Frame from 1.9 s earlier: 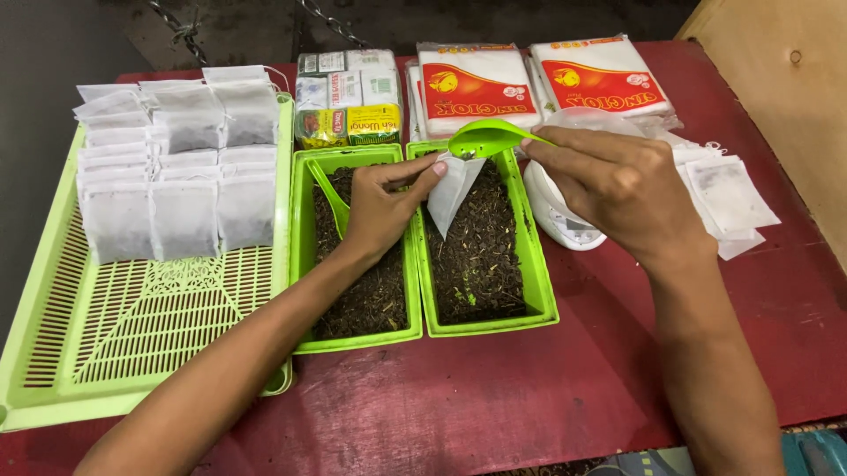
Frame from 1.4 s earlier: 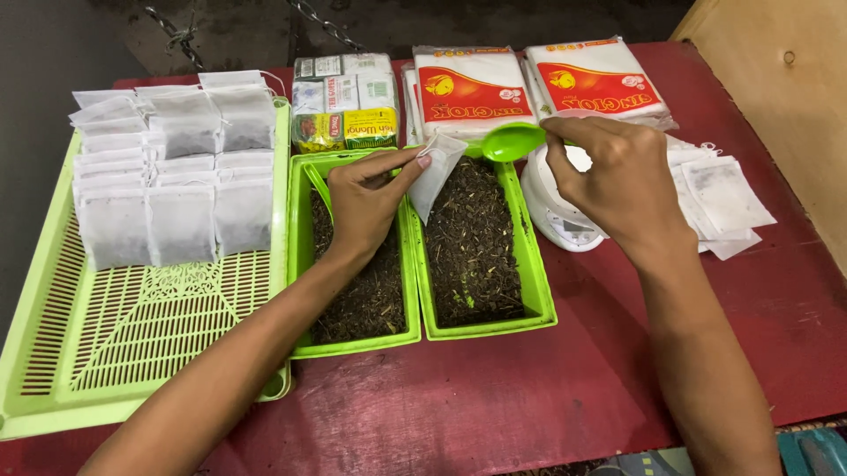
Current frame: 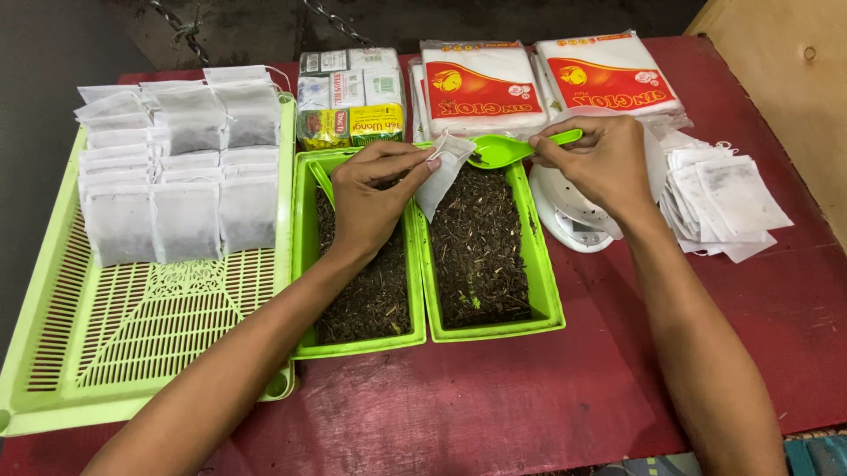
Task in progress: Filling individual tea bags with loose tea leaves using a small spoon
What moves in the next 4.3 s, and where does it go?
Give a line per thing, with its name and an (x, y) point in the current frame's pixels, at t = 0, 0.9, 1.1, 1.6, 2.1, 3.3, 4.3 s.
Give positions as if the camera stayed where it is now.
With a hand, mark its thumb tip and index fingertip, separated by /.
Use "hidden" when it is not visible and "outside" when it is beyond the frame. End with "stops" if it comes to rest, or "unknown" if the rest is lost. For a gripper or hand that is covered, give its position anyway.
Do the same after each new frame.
white drawstring tea bag: (442, 172) (461, 190) (458, 181) (448, 160) (448, 169) (461, 194) (445, 170)
green plastic spoon: (519, 149) (511, 134) (518, 122) (542, 140) (542, 184) (570, 135) (520, 152)
left hand: (434, 164)/(429, 146) (452, 175)/(446, 160) (446, 170)/(441, 156) (430, 158)/(426, 139) (432, 158)/(436, 138) (458, 181)/(453, 174) (426, 155)/(430, 142)
right hand: (535, 143)/(539, 133) (537, 134)/(546, 131) (537, 136)/(549, 125) (559, 123)/(573, 93) (551, 158)/(556, 144) (594, 111)/(611, 99) (527, 150)/(521, 138)

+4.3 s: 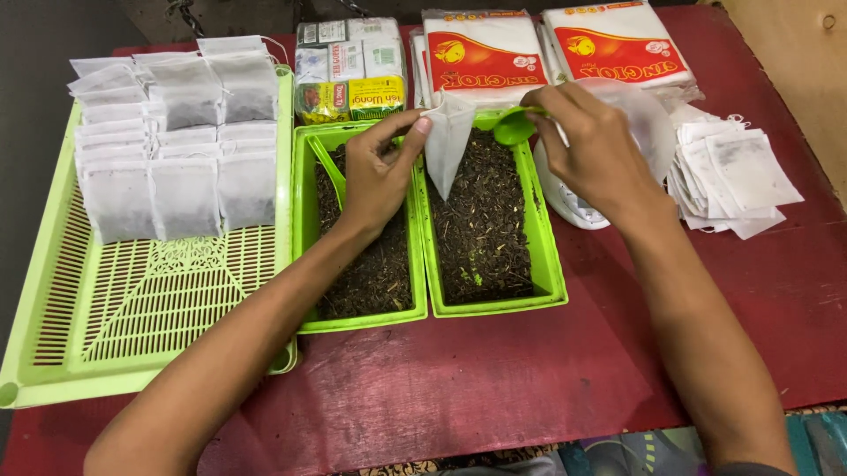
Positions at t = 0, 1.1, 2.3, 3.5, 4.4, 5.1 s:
white drawstring tea bag: (446, 143) (462, 116) (472, 117) (475, 118) (469, 136) (479, 137)
left hand: (427, 127)/(431, 113) (423, 110)/(451, 115) (461, 163)/(461, 153) (459, 160)/(457, 145) (458, 163)/(456, 151) (466, 177)/(464, 144)
right hand: (531, 122)/(525, 109) (485, 150)/(483, 150) (477, 170)/(469, 145) (474, 164)/(469, 150) (472, 176)/(469, 147) (486, 161)/(472, 144)

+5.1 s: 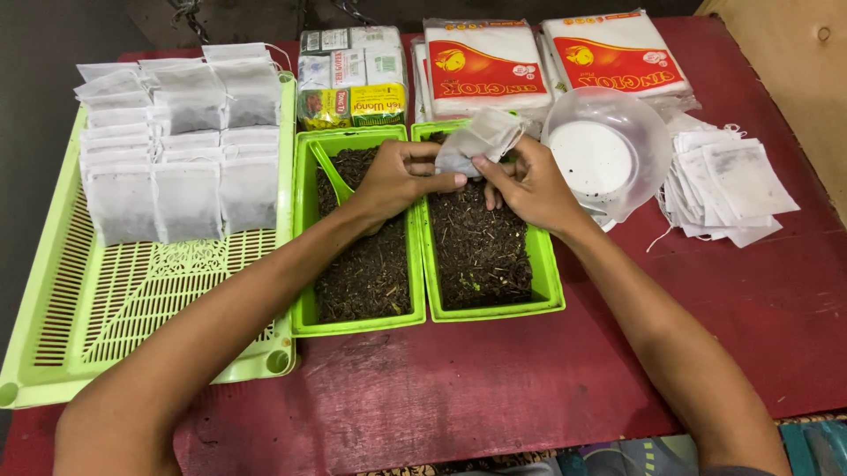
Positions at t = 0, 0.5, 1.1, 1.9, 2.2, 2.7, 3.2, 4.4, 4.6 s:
white drawstring tea bag: (478, 143) (471, 129) (474, 143) (470, 165) (467, 136) (463, 123) (454, 126) (470, 173) (460, 142)
left hand: (465, 182)/(464, 149) (459, 171)/(454, 151) (456, 166)/(451, 158) (450, 165)/(458, 155) (459, 175)/(456, 142) (461, 179)/(456, 146) (459, 177)/(456, 145) (458, 192)/(456, 153) (463, 193)/(463, 160)
right hand: (485, 166)/(471, 150) (479, 175)/(473, 140) (478, 176)/(470, 137) (486, 175)/(481, 171) (477, 178)/(471, 155) (473, 167)/(471, 148) (476, 170)/(471, 149) (485, 185)/(468, 160) (478, 173)/(463, 163)

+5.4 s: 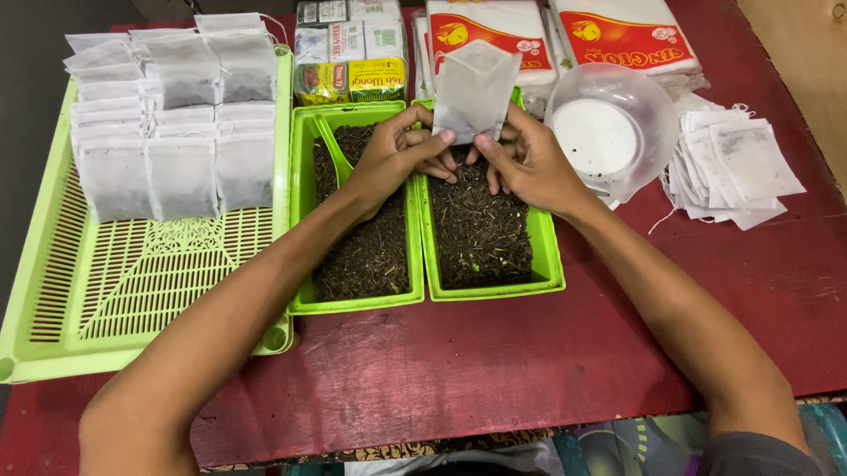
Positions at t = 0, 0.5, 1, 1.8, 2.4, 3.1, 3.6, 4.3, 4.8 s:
white drawstring tea bag: (474, 93) (476, 105) (470, 106) (472, 104) (456, 88) (462, 82) (473, 108) (465, 118) (450, 99)
left hand: (455, 137)/(453, 130) (452, 129)/(462, 128) (461, 151)/(461, 129) (461, 147)/(460, 136) (446, 116)/(454, 127) (459, 130)/(455, 131) (457, 136)/(458, 105) (450, 130)/(453, 112) (451, 125)/(451, 111)
right hand: (483, 141)/(469, 117) (479, 153)/(470, 129) (479, 151)/(470, 127) (477, 155)/(469, 135) (458, 141)/(458, 120) (468, 126)/(470, 109) (479, 123)/(473, 100) (475, 131)/(468, 113) (477, 118)/(474, 115)

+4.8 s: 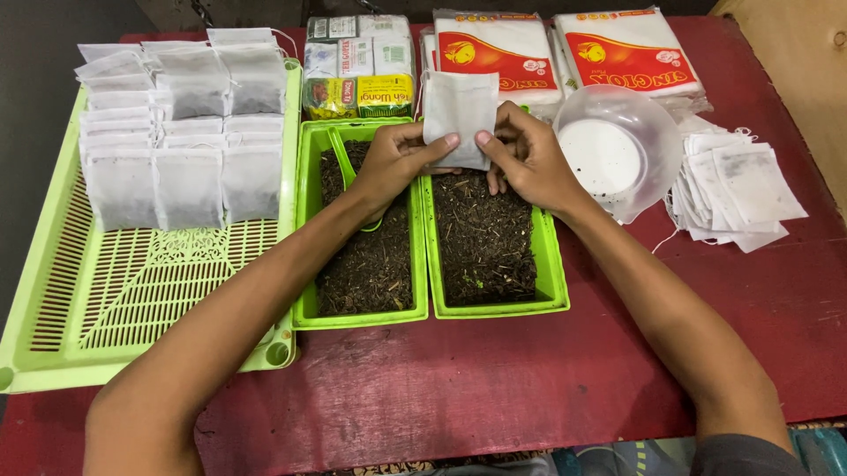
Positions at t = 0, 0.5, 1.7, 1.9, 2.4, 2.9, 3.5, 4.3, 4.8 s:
white drawstring tea bag: (458, 119) (459, 148) (466, 141) (462, 143) (458, 126) (448, 127) (453, 126) (449, 125) (460, 135)
green plastic spoon: hidden hidden hidden hidden (511, 151) (513, 143) (517, 119) (512, 125) (539, 101)
left hand: (458, 144)/(458, 129) (460, 164)/(458, 142) (456, 135)/(453, 123) (452, 140)/(454, 125) (444, 135)/(442, 108) (433, 125)/(435, 113) (435, 127)/(437, 114) (434, 123)/(437, 114) (445, 136)/(443, 118)
right hand: (484, 138)/(481, 135) (472, 157)/(476, 132) (465, 166)/(481, 134) (483, 140)/(497, 87) (504, 136)/(526, 85) (516, 145)/(511, 142) (523, 116)/(530, 106) (521, 120)/(524, 114) (551, 92)/(555, 87)

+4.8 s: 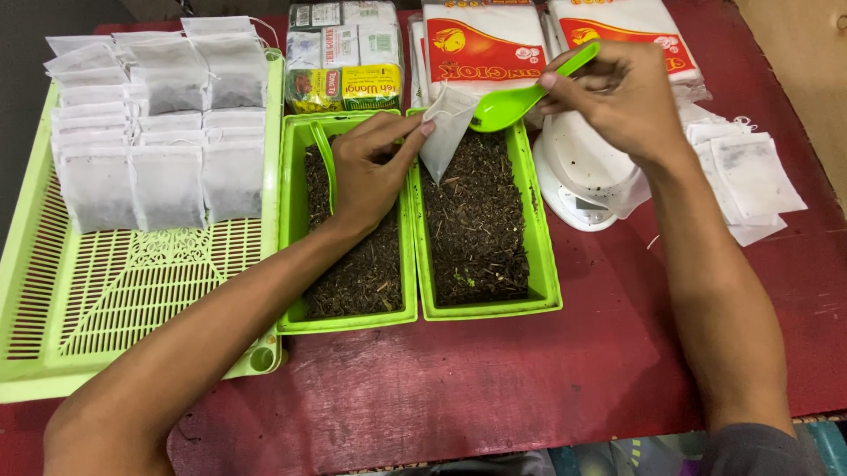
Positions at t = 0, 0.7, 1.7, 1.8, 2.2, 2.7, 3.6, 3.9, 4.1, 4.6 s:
white drawstring tea bag: (446, 130) (454, 152) (435, 142) (441, 148) (438, 150) (442, 151) (457, 149) (461, 153) (458, 155) (442, 142)
green plastic spoon: (529, 93) (543, 74) (540, 134) (539, 143) (526, 149) (528, 138) (563, 87) (575, 64) (553, 74) (537, 68)
left hand: (431, 131)/(427, 112) (438, 138)/(438, 125) (417, 121)/(417, 120) (422, 131)/(422, 129) (418, 132)/(419, 127) (424, 133)/(423, 131) (442, 142)/(438, 128) (447, 143)/(445, 139) (444, 144)/(445, 137) (422, 129)/(418, 117)
right hand: (542, 83)/(546, 77) (555, 68)/(565, 57) (536, 120)/(553, 118) (533, 128)/(545, 125) (522, 138)/(537, 133) (531, 122)/(536, 120) (573, 65)/(585, 62) (598, 35)/(605, 42) (561, 67)/(571, 58) (548, 72)/(560, 69)

